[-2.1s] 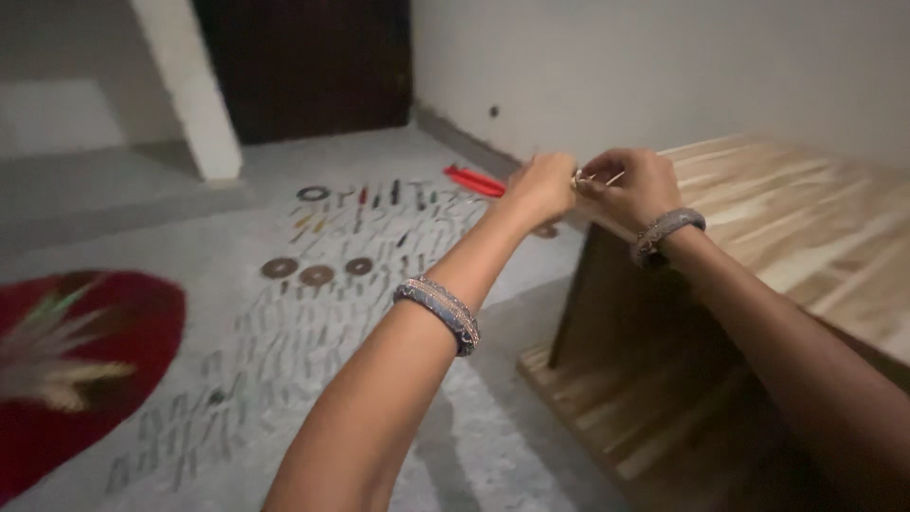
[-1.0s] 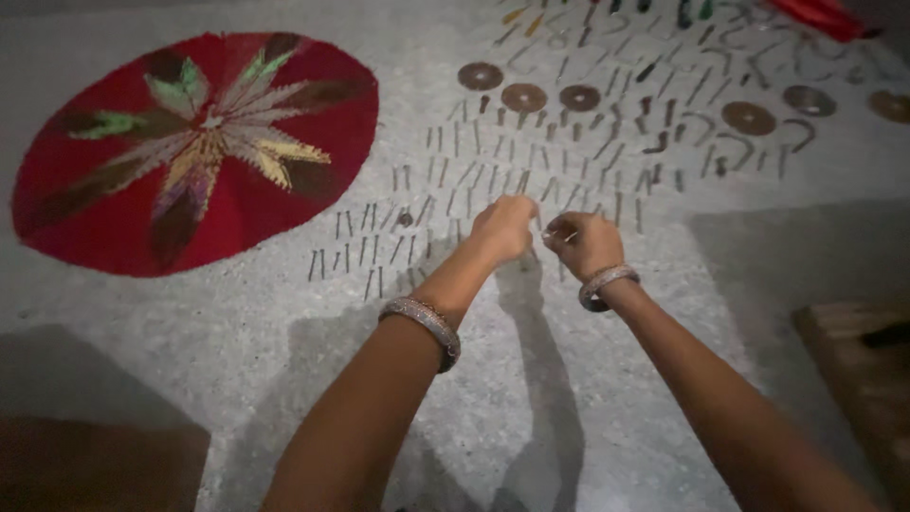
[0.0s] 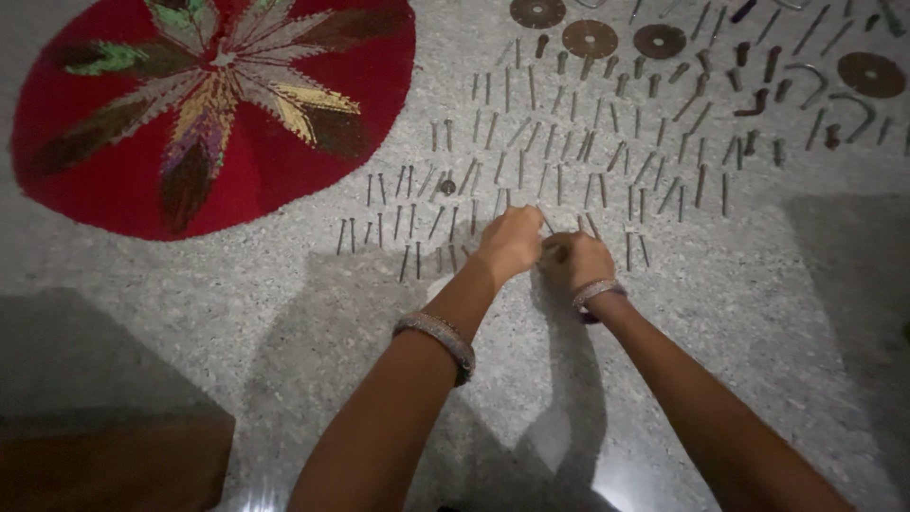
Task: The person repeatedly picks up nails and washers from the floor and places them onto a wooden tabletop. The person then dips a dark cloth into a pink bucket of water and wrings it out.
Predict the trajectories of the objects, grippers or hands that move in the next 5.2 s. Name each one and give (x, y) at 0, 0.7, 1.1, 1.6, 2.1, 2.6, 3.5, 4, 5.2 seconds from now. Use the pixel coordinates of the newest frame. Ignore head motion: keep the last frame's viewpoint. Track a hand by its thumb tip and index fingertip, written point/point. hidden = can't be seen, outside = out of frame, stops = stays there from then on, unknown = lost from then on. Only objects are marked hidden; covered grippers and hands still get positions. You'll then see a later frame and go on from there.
left hand: (534, 240)/(535, 230) (688, 192)/(716, 175) outside unknown
right hand: (547, 259)/(545, 248) (738, 182)/(744, 166) outside unknown

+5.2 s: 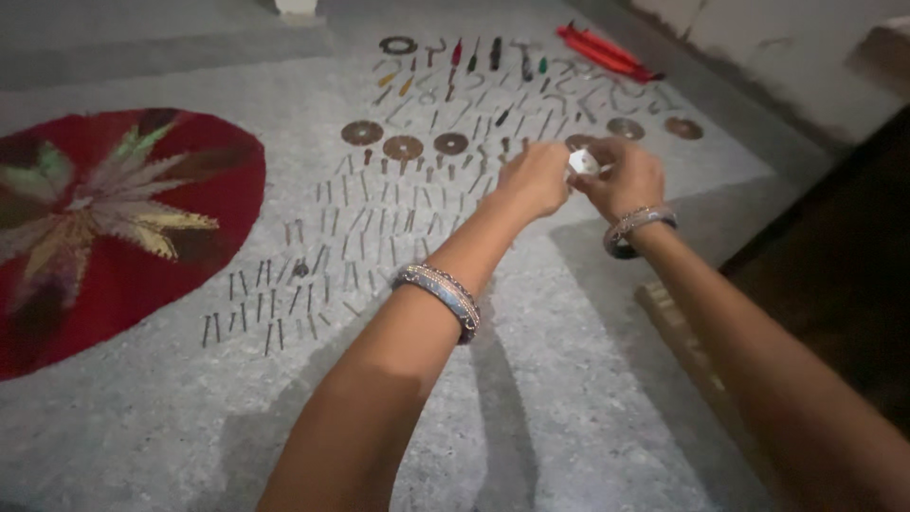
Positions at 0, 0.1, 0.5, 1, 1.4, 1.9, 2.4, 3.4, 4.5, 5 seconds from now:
white electrical plug: (582, 164) (568, 182) (504, 243) (464, 281) (475, 288) (500, 272) stops
left hand: (561, 183)/(564, 166) (530, 198)/(536, 190) (468, 243)/(470, 233) (426, 267)/(428, 263) (431, 277)/(433, 272) (444, 268)/(443, 259) (483, 218)/(490, 210) outside unknown
right hand: (573, 180)/(590, 154) (555, 194)/(573, 171) (486, 244)/(496, 225) (441, 271)/(447, 258) (445, 277)/(452, 263) (460, 270)/(468, 251) (505, 213)/(512, 203) outside unknown

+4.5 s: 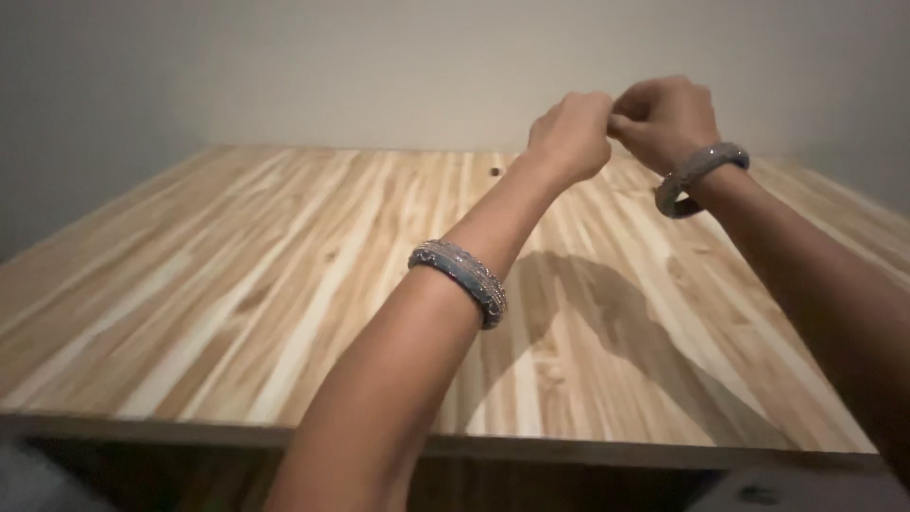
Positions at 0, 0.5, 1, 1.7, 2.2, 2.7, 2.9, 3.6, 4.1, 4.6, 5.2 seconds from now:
short dark bolt: hidden hidden hidden (675, 161) (665, 135) (519, 74) (397, 53) hidden hidden hidden outside
left hand: (587, 133)/(602, 122) (708, 169)/(701, 155) (675, 178)/(665, 168) (653, 153)/(660, 139) (666, 140)/(663, 144) (502, 97)/(504, 93) (396, 85)/(397, 72) outside unknown
right hand: (607, 120)/(617, 118) (708, 181)/(713, 171) (680, 192)/(679, 181) (684, 159)/(691, 147) (673, 127)/(677, 111) (509, 74)/(518, 77) (400, 62)/(408, 53) outside unknown

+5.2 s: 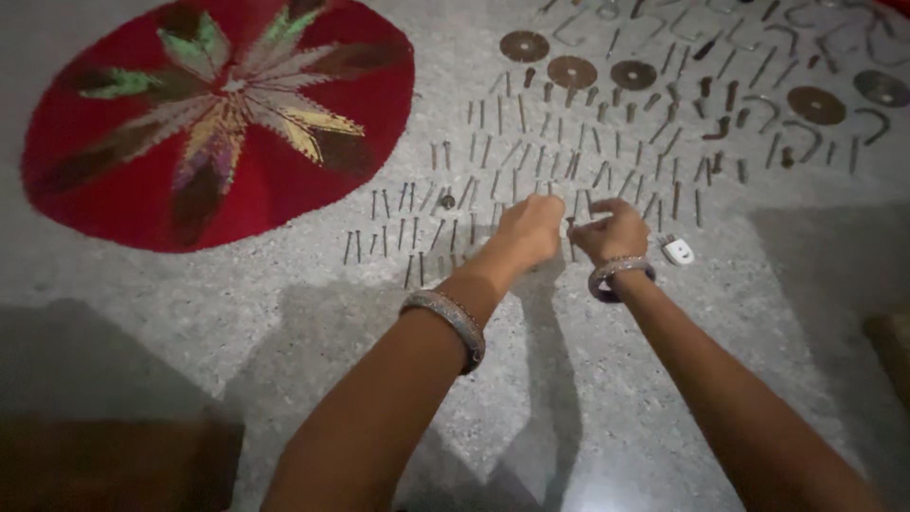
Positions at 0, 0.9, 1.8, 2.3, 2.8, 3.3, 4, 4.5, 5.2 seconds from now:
short dark bolt: (570, 225) hidden (549, 253) stops
left hand: (547, 231)/(551, 224) (545, 245)/(548, 238) (746, 126)/(771, 102) outside unknown
right hand: (573, 232)/(595, 212) (568, 254)/(576, 244) (814, 78)/(819, 68) outside unknown

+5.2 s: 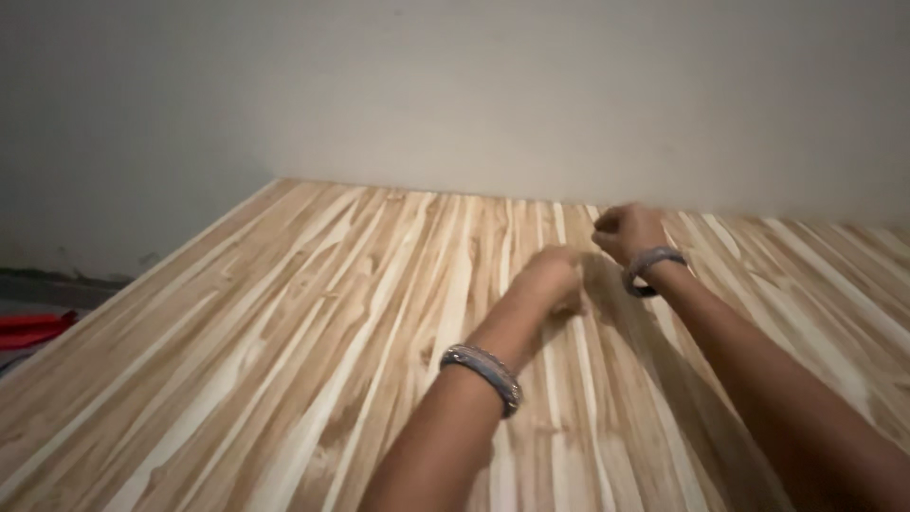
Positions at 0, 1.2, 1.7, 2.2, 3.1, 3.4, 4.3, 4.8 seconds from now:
small dark nut: (600, 225) (357, 264) outside hidden hidden hidden hidden hidden
left hand: (587, 294)/(602, 264) (322, 299)/(341, 260) outside outside unknown
right hand: (596, 234)/(600, 223) (357, 277)/(366, 231) outside outside outside outside outside outside

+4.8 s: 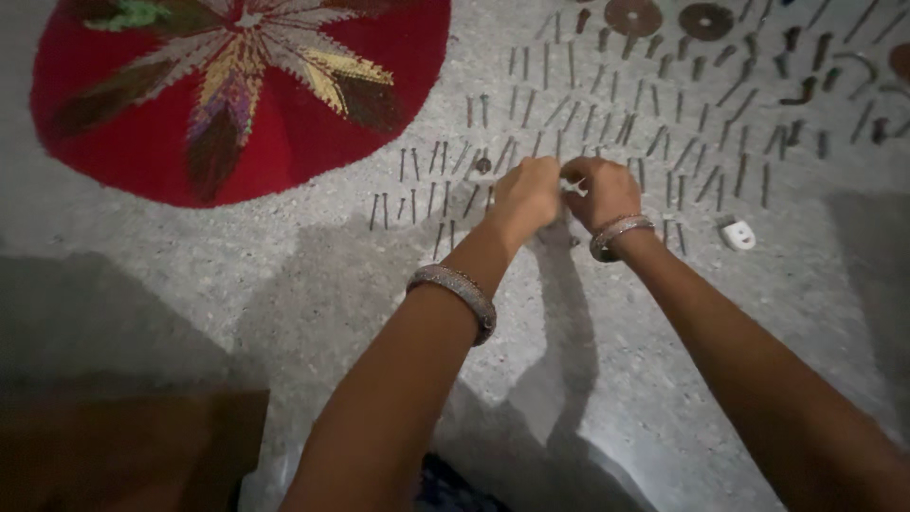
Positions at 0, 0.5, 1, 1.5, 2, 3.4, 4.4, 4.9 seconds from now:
left hand: (548, 190)/(550, 178) (769, 128)/(795, 111) unknown
right hand: (565, 196)/(565, 176) (825, 115)/(822, 105) unknown

